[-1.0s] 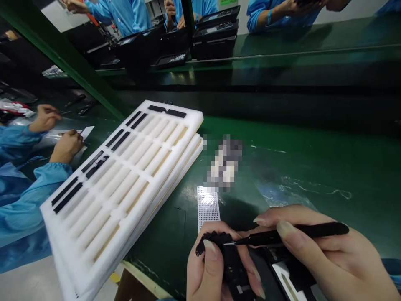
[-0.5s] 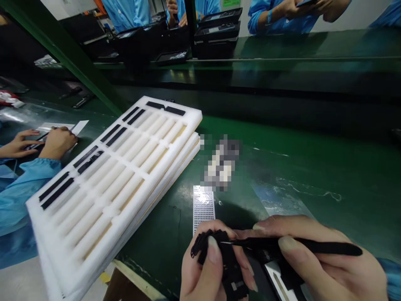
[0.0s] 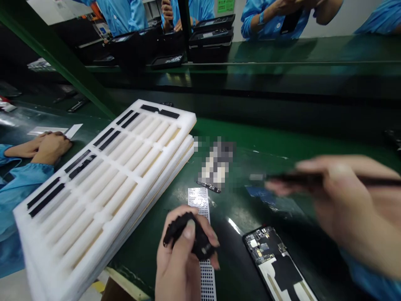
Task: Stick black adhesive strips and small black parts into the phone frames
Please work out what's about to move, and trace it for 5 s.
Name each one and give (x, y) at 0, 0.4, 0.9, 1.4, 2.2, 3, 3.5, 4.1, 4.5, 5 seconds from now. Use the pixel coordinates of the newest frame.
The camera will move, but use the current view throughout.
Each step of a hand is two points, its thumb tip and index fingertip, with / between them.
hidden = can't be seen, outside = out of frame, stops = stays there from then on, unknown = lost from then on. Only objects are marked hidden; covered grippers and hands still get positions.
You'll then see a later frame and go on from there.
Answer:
black tweezers: (277, 181) (276, 157) (295, 170) (297, 169) (299, 169) (302, 167) (295, 168) (294, 170) (293, 170) (309, 193)
stack of small black plastic parts: (190, 235) (226, 212) hidden hidden hidden (236, 203) (243, 209) (243, 211) (243, 211) (251, 207)
left hand: (194, 224)/(199, 214) (209, 209)/(228, 195) (218, 218)/(246, 192) (218, 214)/(246, 192) (221, 211)/(247, 191) (252, 200)/(249, 198) (236, 204)/(250, 193) (223, 212)/(246, 189) (225, 212)/(248, 189) (249, 187)/(263, 198)

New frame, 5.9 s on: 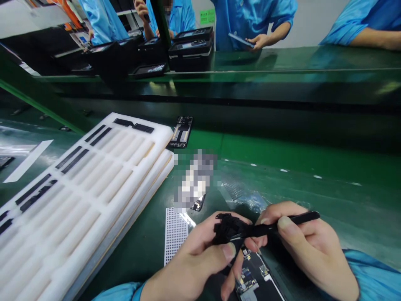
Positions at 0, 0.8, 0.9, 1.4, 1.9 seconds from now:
black tweezers: (274, 227) (300, 208) (317, 186) outside outside
stack of small black plastic parts: (229, 236) (228, 241) (226, 246) outside hidden
left hand: (237, 242)/(250, 225) (235, 240)/(247, 229) (233, 251)/(242, 229) outside outside
right hand: (274, 216)/(262, 242) (303, 193)/(285, 206) (328, 177)/(304, 186) outside outside

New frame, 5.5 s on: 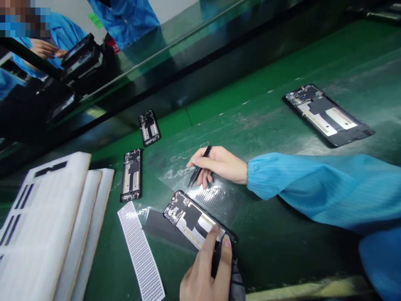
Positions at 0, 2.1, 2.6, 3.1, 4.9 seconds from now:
black tweezers: (199, 168) hidden hidden (126, 199) hidden
stack of small black plastic parts: (217, 258) hidden hidden hidden (76, 283)
black phone frame: (199, 226) (162, 91) stops
black phone frame: (149, 128) (167, 124) (176, 194) (179, 233) (179, 233)
right hand: (191, 161)/(189, 168) (155, 112)/(160, 105) (160, 166)/(172, 173) (104, 192)/(139, 218) unknown

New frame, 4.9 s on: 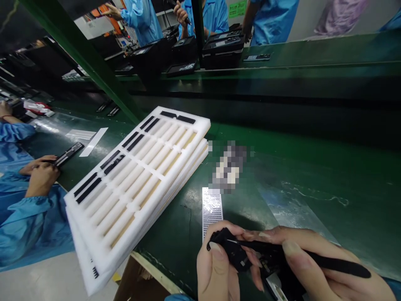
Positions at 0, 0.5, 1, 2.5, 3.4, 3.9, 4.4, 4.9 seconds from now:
black tweezers: hidden hidden (293, 183) (307, 176) (364, 210) (400, 198) outside outside
stack of small black plastic parts: (231, 248) hidden hidden hidden (291, 211) (279, 210) hidden hidden

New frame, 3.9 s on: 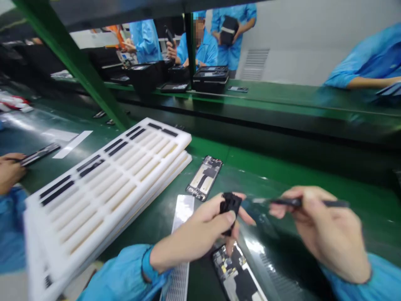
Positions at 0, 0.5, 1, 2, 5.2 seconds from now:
black tweezers: (301, 202) outside outside outside (324, 267)
stack of small black plastic parts: (230, 212) hidden hidden outside hidden
black phone frame: (238, 276) (238, 276) (238, 276) (238, 276) (250, 292)
left hand: (237, 216)/(242, 202) outside outside outside outside
right hand: (300, 190)/(284, 197) outside outside outside (296, 248)/(279, 248)

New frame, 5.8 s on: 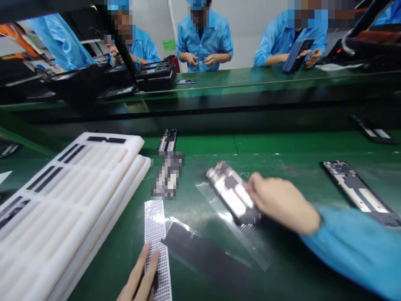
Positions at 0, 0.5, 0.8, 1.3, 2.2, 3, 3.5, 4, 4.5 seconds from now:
black tweezers: (249, 182) (238, 163) (222, 162) (224, 162) (224, 163) (242, 181) (247, 175) (199, 210) (183, 218)
stack of small black plastic parts: hidden (180, 248) (205, 195) (204, 191) (204, 189) (202, 203) (195, 203) (169, 264) (167, 264)
black phone frame: (234, 194) (260, 131) stops
white sheet of black adhesive dots: (162, 251) (166, 243) (165, 239) stops
right hand: (249, 186)/(254, 191) (233, 138)/(232, 161) (217, 151)/(218, 163) (218, 157)/(218, 167) (217, 158)/(217, 167) (237, 176)/(226, 186) (239, 170)/(228, 178) (192, 211)/(191, 221) (175, 218)/(175, 228)

